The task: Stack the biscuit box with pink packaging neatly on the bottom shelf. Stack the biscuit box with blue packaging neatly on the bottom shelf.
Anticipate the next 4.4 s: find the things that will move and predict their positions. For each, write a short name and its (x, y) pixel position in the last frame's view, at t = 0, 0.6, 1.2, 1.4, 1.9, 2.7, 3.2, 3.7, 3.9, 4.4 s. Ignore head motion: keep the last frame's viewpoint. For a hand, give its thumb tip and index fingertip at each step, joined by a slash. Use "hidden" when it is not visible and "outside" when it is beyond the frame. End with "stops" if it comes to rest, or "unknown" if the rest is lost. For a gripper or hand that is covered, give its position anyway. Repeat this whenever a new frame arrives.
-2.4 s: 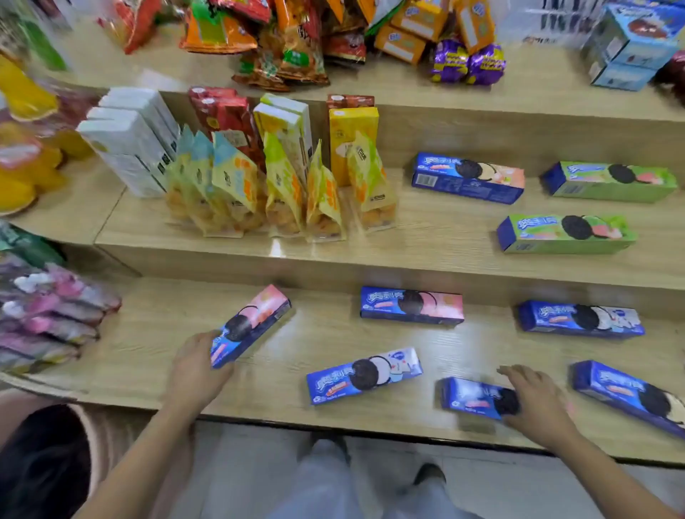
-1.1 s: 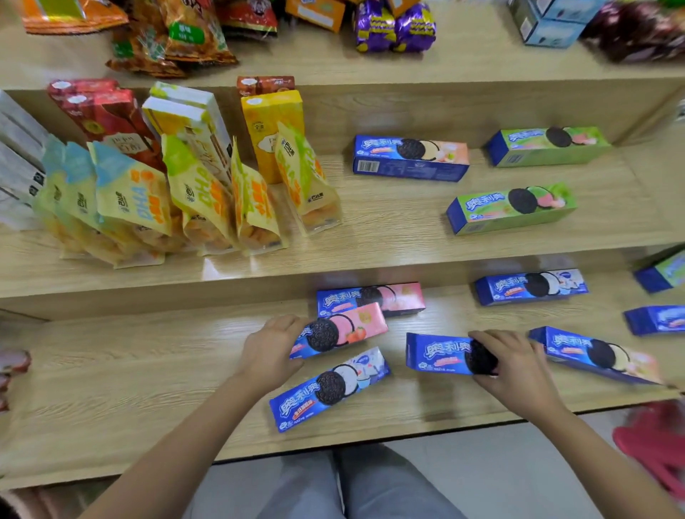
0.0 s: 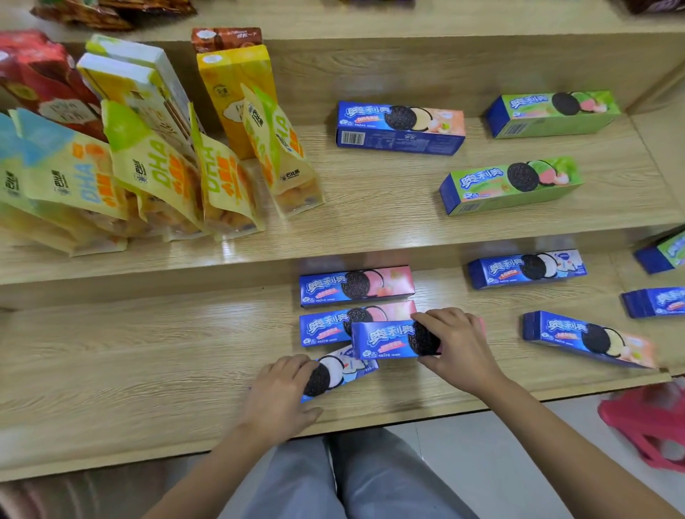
pink and blue Oreo box: (417, 338) (390, 352) (368, 350) (370, 344) (375, 342) (364, 345) stops
blue and white Oreo box: (324, 376) (262, 396) (230, 403) (249, 391) (305, 376) (531, 376) (527, 317) (537, 307) (540, 301) (535, 296)
blue and peach Oreo box: (592, 339) (592, 339) (592, 339) (592, 339) (592, 339) (592, 339) (583, 338) (609, 345) (633, 343) (633, 333)
left hand: (320, 419)/(317, 375) (239, 433)/(246, 389) (203, 439)/(210, 394) (225, 429)/(232, 381) (282, 409)/(296, 359) (523, 404)/(532, 360) (524, 337)/(524, 303) (540, 322)/(540, 289) (542, 318)/(545, 286) (535, 316)/(544, 290)
right hand: (422, 360)/(415, 317) (399, 375)/(387, 336) (381, 377)/(370, 339) (382, 372)/(376, 331) (393, 372)/(398, 334) (650, 396)/(653, 362) (625, 382)/(620, 338) (664, 363)/(643, 334) outside/(663, 325) (679, 348)/(663, 318)

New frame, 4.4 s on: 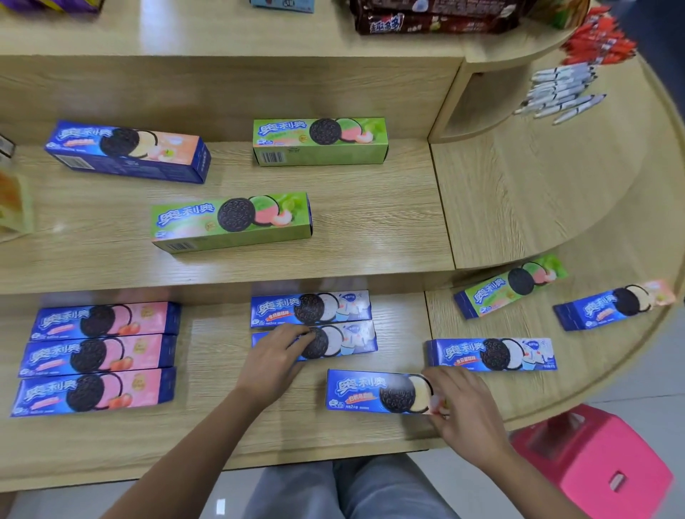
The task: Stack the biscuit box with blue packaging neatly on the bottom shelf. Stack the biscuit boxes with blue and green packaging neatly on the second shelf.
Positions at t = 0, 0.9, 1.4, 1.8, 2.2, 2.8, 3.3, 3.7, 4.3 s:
blue and white Oreo box: (315, 341) (261, 335) stops
blue and peach Oreo box: (394, 393) (333, 342) (125, 213) (125, 184) (145, 189) (149, 176) (143, 174) stops
blue and peach Oreo box: (126, 151) (126, 151) (126, 151) (126, 151) (133, 144) (139, 138) (146, 138) stops
green Oreo box: (233, 220) (233, 220) (233, 220) (233, 220) (233, 220) (233, 220) (236, 218) (282, 196) (323, 166)
left hand: (301, 365)/(311, 336) (268, 396)/(250, 321) (23, 240)/outside (57, 199)/(31, 164) (75, 200)/(45, 154) (77, 192)/(43, 142) (175, 254)/(165, 214) (223, 218)/(209, 180) (281, 184)/(266, 159)
right hand: (434, 415)/(421, 379) (366, 370)/(363, 321) (138, 247)/(142, 189) (126, 197)/(131, 159) (147, 201)/(185, 138) (148, 179)/(181, 131) (278, 245)/(301, 201) (333, 217)/(357, 187) (363, 184)/(386, 161)

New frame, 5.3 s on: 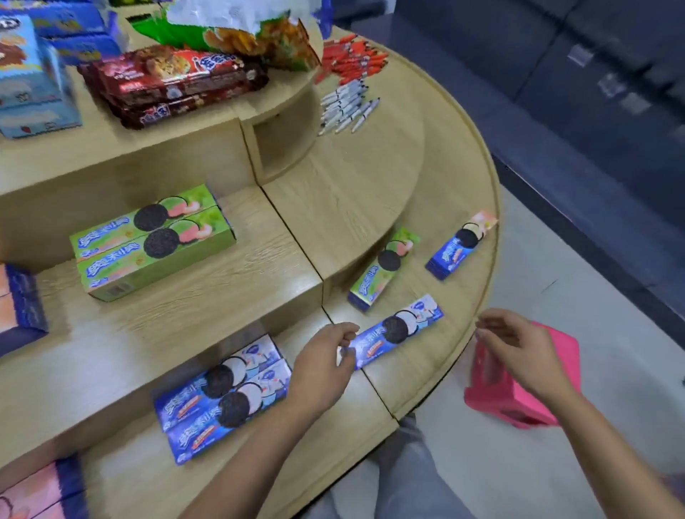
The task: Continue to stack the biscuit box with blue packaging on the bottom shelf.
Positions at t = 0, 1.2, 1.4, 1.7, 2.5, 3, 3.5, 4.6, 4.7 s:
blue and white Oreo box: (392, 331) (391, 334) (387, 337) (361, 375) (254, 457) (254, 444) (255, 436) stops
blue and peach Oreo box: (462, 243) (458, 245) (455, 249) (434, 265) (285, 373) (267, 357) (252, 356) outside outside
left hand: (351, 348)/(359, 328) (394, 350)/(382, 323) (391, 355)/(378, 329) (369, 397)/(350, 364) (237, 505)/(233, 454) (241, 467)/(241, 442) (249, 457)/(238, 427) outside outside
right hand: (481, 334)/(477, 319) (479, 244)/(464, 228) (476, 246)/(462, 232) (460, 265)/(441, 244) (305, 399)/(289, 357) (283, 381)/(267, 338) (266, 376)/(253, 332) outside outside/(3, 320)

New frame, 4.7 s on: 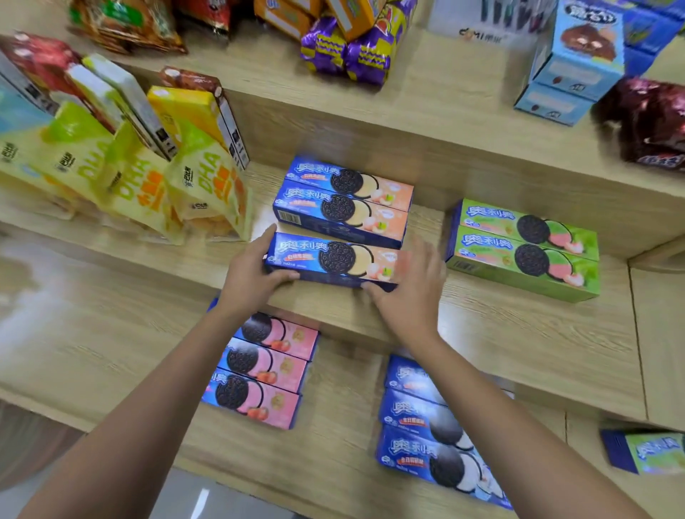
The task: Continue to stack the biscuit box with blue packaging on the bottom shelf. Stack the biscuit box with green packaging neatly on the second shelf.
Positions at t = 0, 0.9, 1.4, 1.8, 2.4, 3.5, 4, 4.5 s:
blue and peach Oreo box: (334, 260) (334, 242) (319, 238) stops
green Oreo box: (652, 452) (652, 452) (652, 452) (652, 452) (670, 447) (562, 368) (512, 302) (512, 292)
left hand: (296, 273)/(275, 225) (288, 252)/(276, 214) (487, 340)/(490, 327) (632, 490)/(625, 465) (629, 471)/(614, 436) (505, 380)/(504, 337) (460, 303)/(462, 272) (459, 291)/(460, 262)
right hand: (362, 283)/(405, 236) (363, 271)/(400, 240) (608, 363)/(609, 360) outside outside (648, 414)/(667, 391) (579, 343)/(600, 322) (576, 330)/(596, 312)

